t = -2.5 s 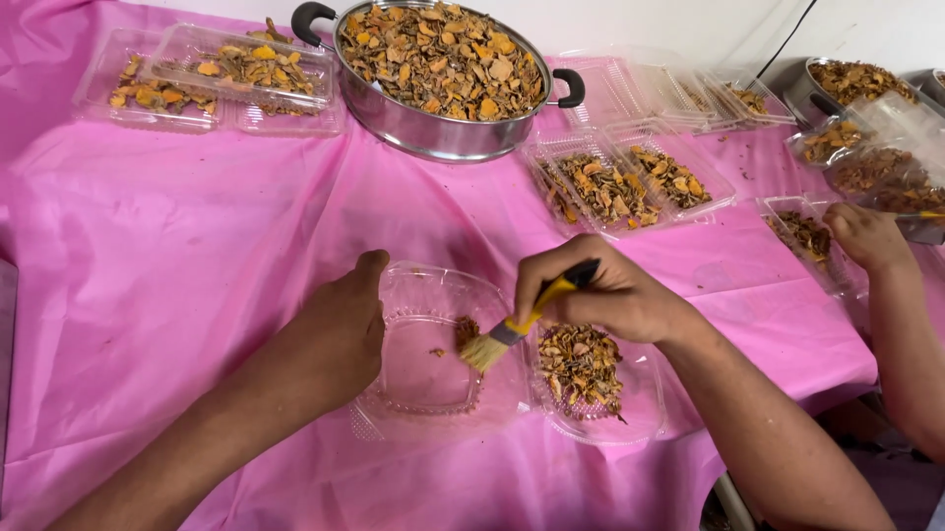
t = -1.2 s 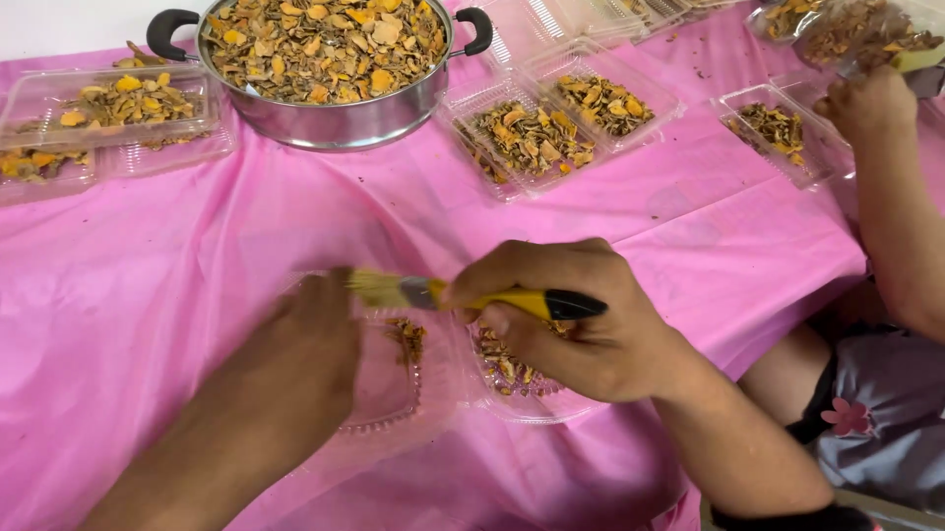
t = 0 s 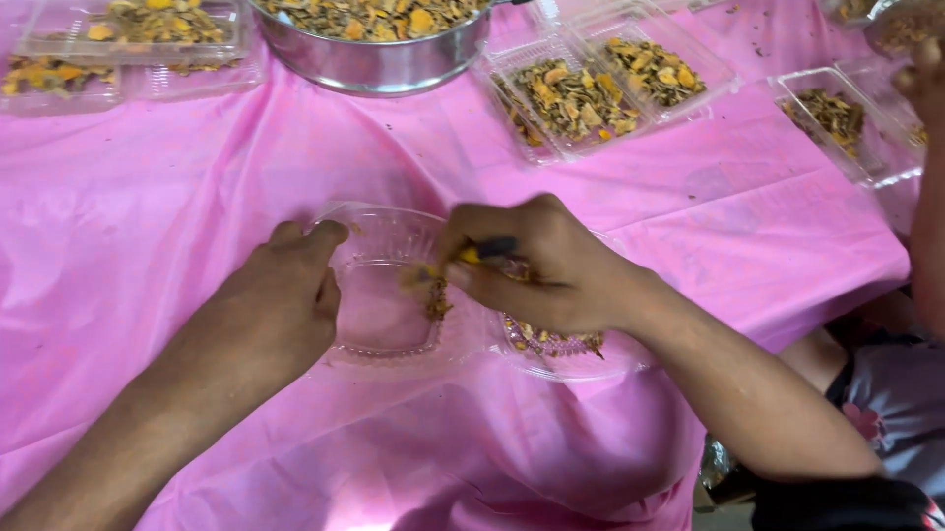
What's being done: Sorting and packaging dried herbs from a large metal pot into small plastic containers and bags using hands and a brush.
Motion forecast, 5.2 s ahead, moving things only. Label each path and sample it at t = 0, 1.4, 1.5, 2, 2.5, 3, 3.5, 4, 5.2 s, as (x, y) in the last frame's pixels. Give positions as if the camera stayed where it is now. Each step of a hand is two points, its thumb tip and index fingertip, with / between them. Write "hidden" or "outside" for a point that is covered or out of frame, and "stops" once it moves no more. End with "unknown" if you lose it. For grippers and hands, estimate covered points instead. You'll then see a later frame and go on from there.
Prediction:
yellow-handled paintbrush: (461, 261) (677, 299) (672, 314) (612, 273) (570, 244) (538, 223) (525, 216) (615, 278) (796, 297)
left hand: (319, 276)/(348, 233) (406, 208)/(420, 229) (436, 249)/(411, 262) (498, 292)/(495, 270) (431, 309)/(431, 317) (457, 305)/(455, 312) (462, 320)/(475, 297) (439, 236)/(435, 240) (569, 254)/(574, 260)
right hand: (448, 266)/(441, 276) (729, 325)/(688, 305) (701, 337)/(674, 303) unknown

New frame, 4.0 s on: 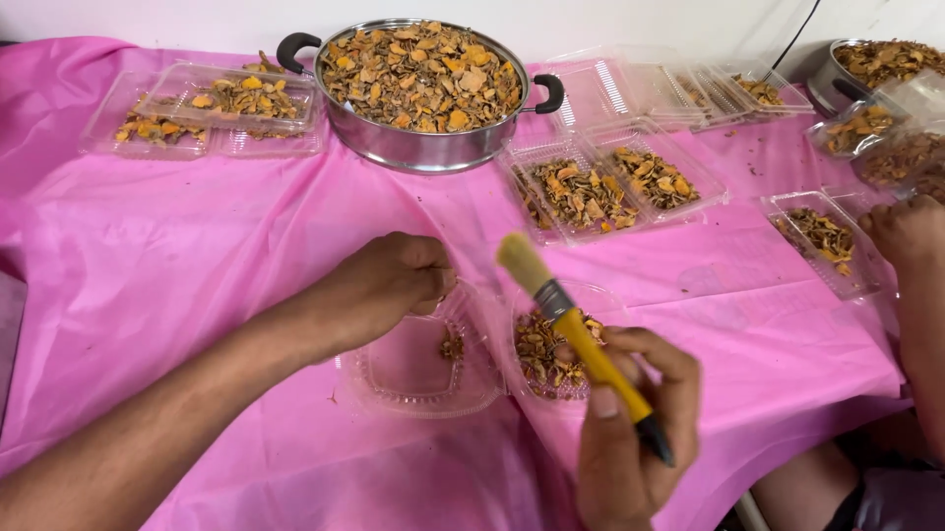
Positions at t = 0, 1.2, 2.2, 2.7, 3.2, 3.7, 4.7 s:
yellow-handled paintbrush: (585, 347) (767, 391) (395, 333) (423, 313) (442, 329) (522, 301) (487, 296)
clear rounded clamshell container: (495, 347) (495, 347) (470, 340) (474, 336) (475, 343) (472, 336) (472, 336)
left hand: (430, 290)/(425, 293) (556, 324)/(561, 331) (331, 305)/(330, 289) (321, 315)/(320, 306) (319, 321)/(310, 308) (400, 384)/(413, 360) (416, 394)/(402, 381)
right hand: (596, 381)/(602, 341) (821, 445)/(818, 411) (406, 320)/(387, 325) (408, 311)/(412, 310) (431, 316)/(439, 328) (513, 318)/(503, 304) (492, 348)/(444, 312)

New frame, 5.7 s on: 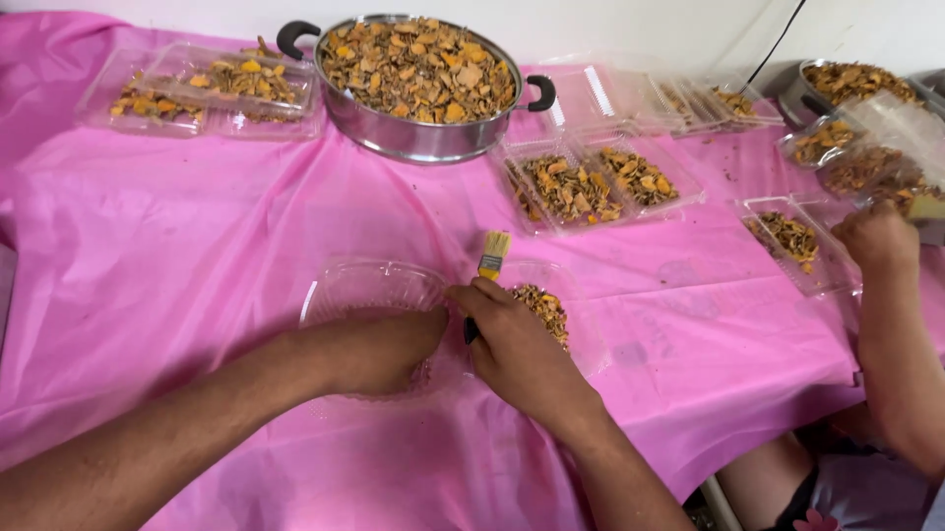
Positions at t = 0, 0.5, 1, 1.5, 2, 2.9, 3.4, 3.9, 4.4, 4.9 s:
yellow-handled paintbrush: (484, 285) (557, 286) (512, 360) (505, 380) (523, 359) (625, 285) (634, 294) (621, 306) stops
left hand: (409, 376)/(417, 358) (415, 310)/(417, 322) (421, 291)/(418, 312) (528, 269)/(508, 275) (484, 283)/(488, 301) (88, 309)/(107, 320) outside outside outside outside
right hand: (482, 340)/(442, 303) (555, 288)/(530, 282) (551, 375)/(522, 369) (529, 381)/(505, 384) (530, 361)/(511, 361) (631, 311)/(612, 290) (623, 320)/(609, 303) (633, 326)/(623, 316) (630, 330)/(621, 322) (641, 432)/(610, 411)

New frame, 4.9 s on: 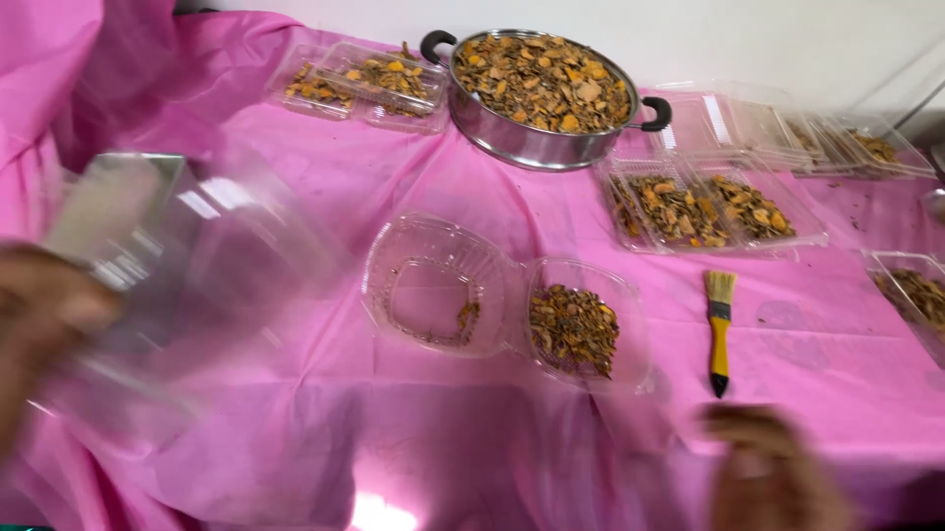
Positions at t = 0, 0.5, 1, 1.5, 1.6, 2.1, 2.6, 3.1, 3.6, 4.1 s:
small clear zip bag: (185, 273) (489, 439) (512, 467) (532, 446) (533, 460) (460, 502) (490, 458) (506, 459) (472, 496) (433, 483)
left hand: (146, 313)/(148, 315) (395, 484)/(420, 451) (417, 502)/(447, 484) (452, 472)/(465, 481) (467, 488)/(477, 502) outside (432, 494)/(437, 486) (413, 465)/(433, 420) (383, 475)/(398, 468) outside/(517, 401)
right hand: (735, 451)/(701, 425) (580, 477)/(568, 466) (595, 485)/(587, 469) (626, 486)/(683, 452) outside/(643, 495) outside/(523, 514) (562, 495)/(525, 492) (589, 485)/(574, 475) outside/(505, 491) (530, 499)/(471, 498)

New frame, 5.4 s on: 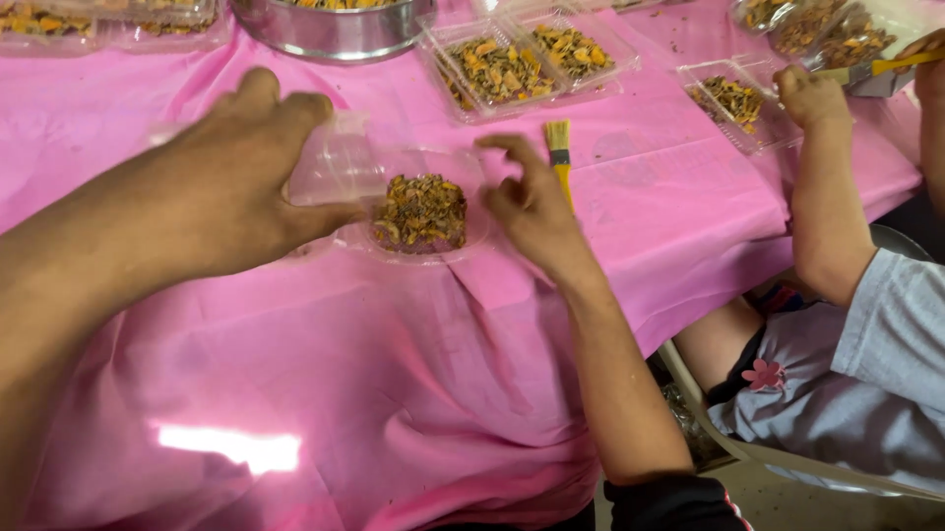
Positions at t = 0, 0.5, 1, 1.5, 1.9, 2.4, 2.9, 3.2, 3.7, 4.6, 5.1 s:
small clear zip bag: (313, 165) (339, 177) (327, 173) (330, 171) (335, 172) (340, 173) (331, 173) (297, 149) (309, 178) (311, 169) (291, 162)
left hand: (371, 220)/(330, 151) (376, 215)/(349, 188) (349, 215)/(314, 180) (355, 213)/(305, 188) (350, 213)/(323, 199) (360, 218)/(333, 195) (367, 210)/(327, 177) (332, 185)/(292, 117) (334, 216)/(299, 179) (342, 212)/(300, 178) (336, 194)/(306, 146)
right hand: (483, 193)/(472, 154) (417, 242)/(390, 197) (408, 233)/(391, 217) (400, 196)/(381, 171) (390, 192)/(361, 167) (397, 179)/(360, 154) (347, 170)/(337, 152) (352, 106)/(313, 103) (371, 253)/(367, 215) (364, 155)/(357, 147) (329, 135)/(280, 133)

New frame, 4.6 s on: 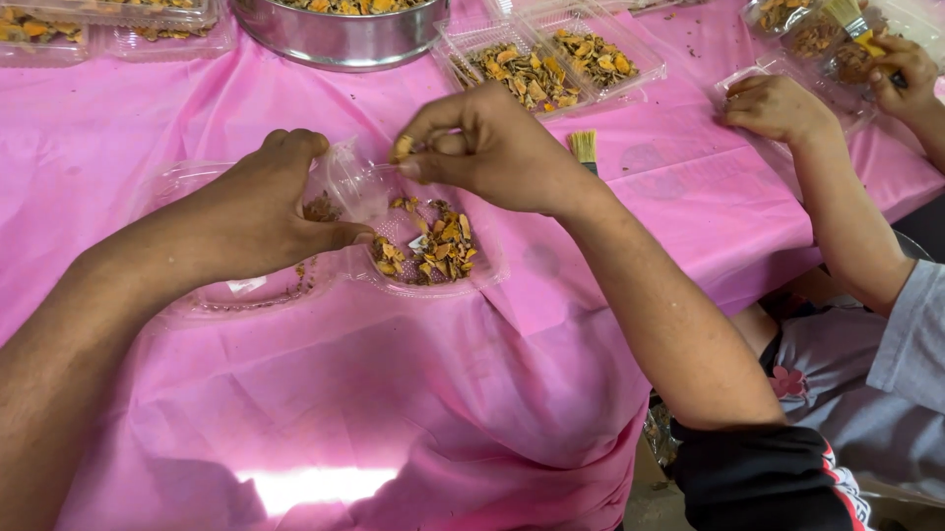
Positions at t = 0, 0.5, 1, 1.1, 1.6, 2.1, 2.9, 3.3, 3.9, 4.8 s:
small clear zip bag: (337, 189) (319, 183) (334, 197) (335, 196) (337, 201) (336, 187) (342, 187) (315, 183) (331, 200) (335, 205)
left hand: (372, 235)/(324, 198) (370, 219)/(332, 164) (366, 245)/(317, 206) (365, 247)/(320, 207) (369, 247)/(322, 209) (366, 241)/(315, 199) (381, 228)/(335, 191) (359, 228)/(310, 156) (366, 253)/(327, 181) (366, 253)/(340, 175)
right hand: (400, 176)/(393, 167) (366, 157)/(314, 157) (446, 243)/(411, 231) (447, 254)/(409, 221) (461, 265)/(428, 239) (436, 227)/(420, 211) (374, 179)/(374, 165) (377, 130)/(350, 138) (457, 219)/(421, 213) (403, 276)/(390, 272)

